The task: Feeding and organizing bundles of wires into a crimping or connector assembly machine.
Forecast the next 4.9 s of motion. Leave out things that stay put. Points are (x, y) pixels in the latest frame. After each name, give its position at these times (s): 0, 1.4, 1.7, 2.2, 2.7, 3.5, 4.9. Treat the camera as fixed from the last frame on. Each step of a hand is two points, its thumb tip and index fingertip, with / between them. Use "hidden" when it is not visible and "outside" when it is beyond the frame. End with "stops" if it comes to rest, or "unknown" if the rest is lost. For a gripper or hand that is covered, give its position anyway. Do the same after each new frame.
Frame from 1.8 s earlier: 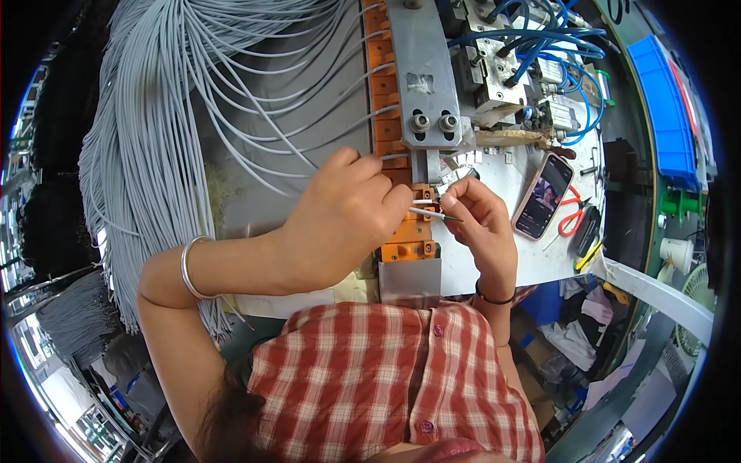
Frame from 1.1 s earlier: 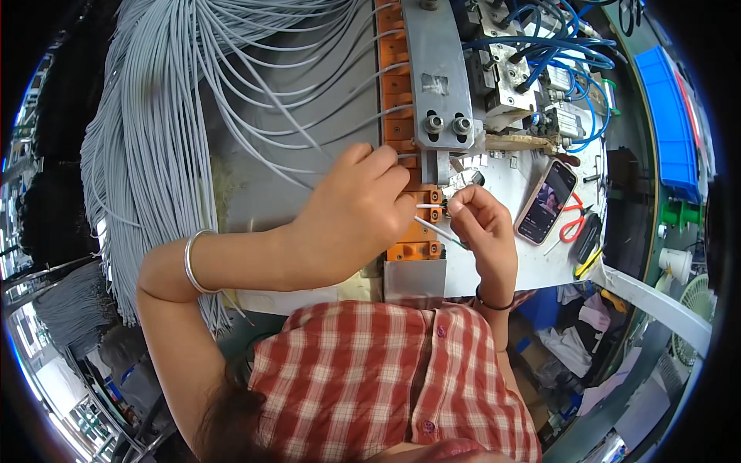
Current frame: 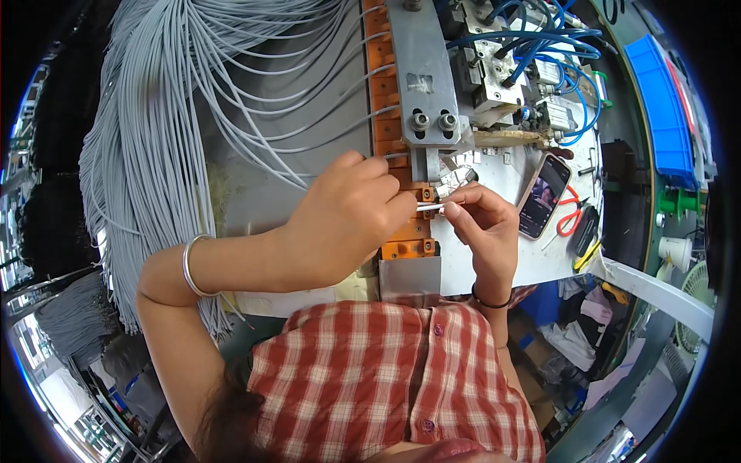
bunch of gray wires: hidden hidden hidden (175, 79) (219, 207) (273, 151) (293, 145)
single gray wire: (276, 156) (271, 161) (267, 166) (302, 186) (302, 186) hidden hidden
left hand: (391, 218)/(392, 210) (394, 218)/(402, 211) (384, 214)/(392, 209) (181, 123)/(183, 122) (252, 295)/(249, 296) (380, 215)/(396, 202) (381, 219)/(388, 213)
right hand: (445, 206)/(447, 198) (446, 200)/(449, 204) (445, 199)/(447, 205) (469, 203)/(464, 200) (467, 222)/(461, 224) (495, 405)/(490, 408) (445, 195)/(446, 204)

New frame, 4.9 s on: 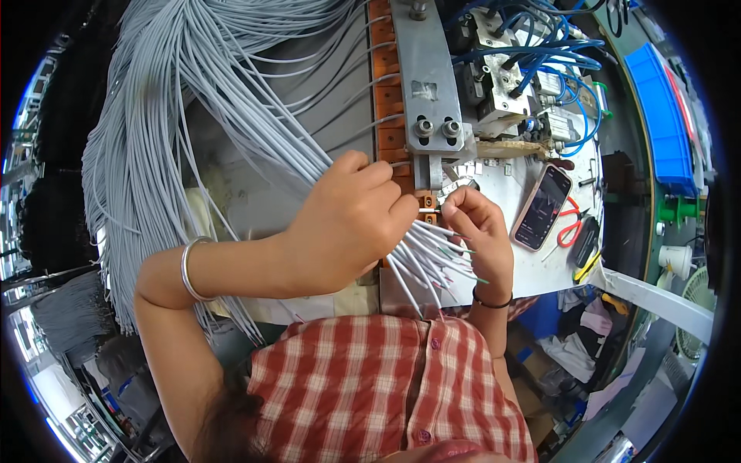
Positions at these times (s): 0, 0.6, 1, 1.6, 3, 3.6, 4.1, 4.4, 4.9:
left hand: (382, 227)/(389, 221) (373, 229)/(391, 217) (384, 229)/(400, 208) (373, 233)/(389, 222) (381, 229)/(391, 219) (381, 230)/(409, 205) (378, 233)/(403, 210) (376, 235)/(395, 219) (383, 240)/(400, 224)
right hand: (445, 204)/(446, 214) (449, 204)/(451, 216) (452, 214)/(453, 207) (448, 227)/(448, 225) (444, 213)/(446, 214) (449, 221)/(451, 213) (450, 216)/(447, 208) (450, 221)/(445, 213) (452, 237)/(443, 231)

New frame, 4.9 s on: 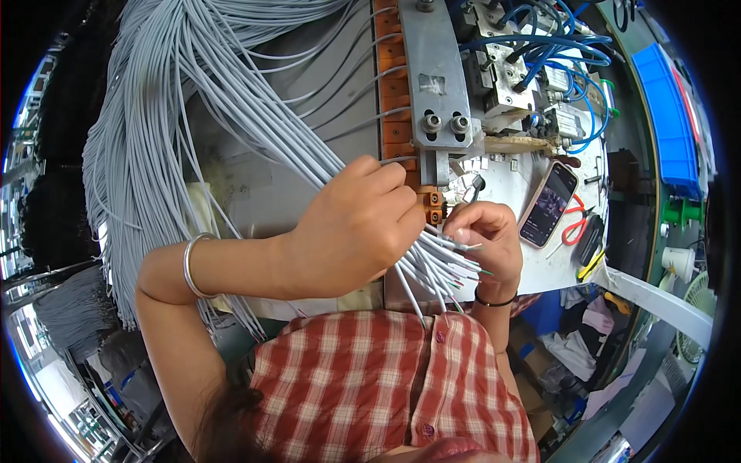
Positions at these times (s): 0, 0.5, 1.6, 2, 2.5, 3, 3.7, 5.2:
left hand: (388, 236)/(406, 220) (392, 232)/(408, 222) (387, 234)/(413, 205) (390, 235)/(416, 195) (394, 240)/(410, 215) (395, 235)/(412, 222) (391, 230)/(410, 215) (386, 229)/(403, 215)
right hand: (458, 234)/(449, 227) (456, 210)/(459, 213) (460, 216)/(458, 206) (461, 202)/(458, 201) (456, 225)/(455, 221) (459, 208)/(462, 214) (461, 214)/(460, 211) (455, 215)/(458, 204)

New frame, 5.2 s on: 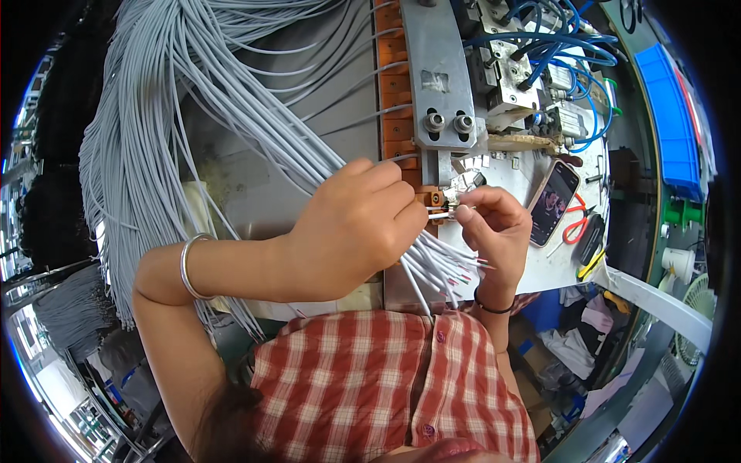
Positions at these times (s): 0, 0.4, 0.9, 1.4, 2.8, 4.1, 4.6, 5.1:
right hand: (456, 214)/(459, 203) (458, 216)/(458, 207) (454, 230)/(451, 224) (456, 208)/(458, 210) (454, 233)/(452, 226) (458, 225)/(455, 220) (454, 198)/(453, 211) (464, 196)/(461, 210)

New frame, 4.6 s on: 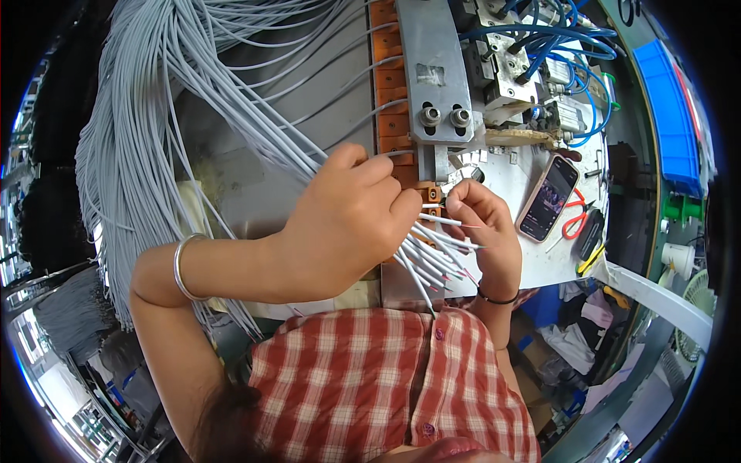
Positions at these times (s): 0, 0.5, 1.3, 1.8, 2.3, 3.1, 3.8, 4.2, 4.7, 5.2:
bunch of gray wires: (287, 148) (290, 145) (296, 155) (294, 150) (285, 149) (285, 153) (300, 154) (300, 157) (301, 148) (293, 155)
left hand: (380, 220)/(394, 211) (383, 222)/(395, 214) (382, 226)/(399, 214) (378, 225)/(396, 219) (381, 222)/(393, 209) (375, 226)/(403, 209) (385, 230)/(398, 220) (390, 229)/(406, 215) (381, 220)/(397, 211) (389, 225)/(410, 207)
right hand: (452, 194)/(451, 207) (462, 192)/(459, 206) (456, 205)/(457, 204) (453, 217)/(455, 213) (451, 195)/(451, 204) (453, 209)/(455, 205) (455, 208)/(457, 211) (459, 193)/(458, 204) (449, 197)/(450, 199) (457, 205)/(459, 201)

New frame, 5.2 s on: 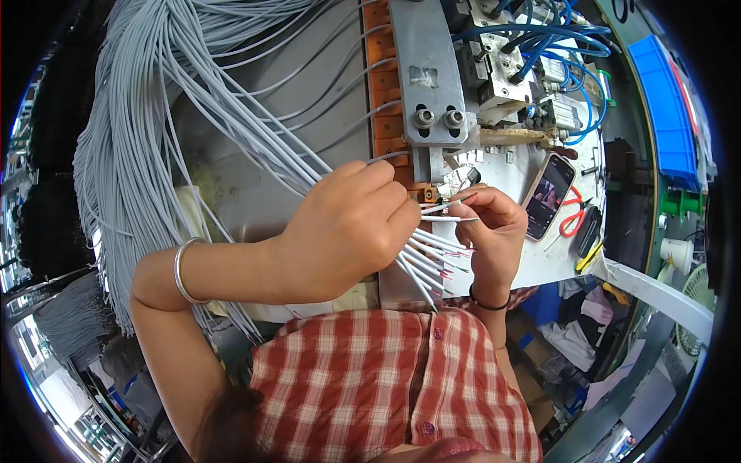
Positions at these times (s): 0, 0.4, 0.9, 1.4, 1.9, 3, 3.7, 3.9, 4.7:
bunch of gray wires: (289, 160) (289, 160) (298, 163) (291, 150) (291, 148) (305, 155) (295, 145) stops
left hand: (385, 227)/(406, 208) (369, 226)/(389, 215) (388, 235)/(398, 226) (376, 222)/(384, 217) (381, 218)/(394, 204) (384, 227)/(396, 220) (380, 225)/(404, 203) (376, 227)/(411, 194) (375, 227)/(391, 215)
right hand: (453, 206)/(455, 201) (452, 217)/(452, 216) (451, 204)/(452, 207) (447, 196)/(450, 208) (448, 203)/(451, 197) (453, 204)/(453, 204) (462, 208)/(460, 197) (455, 217)/(454, 199) (445, 227)/(445, 216)

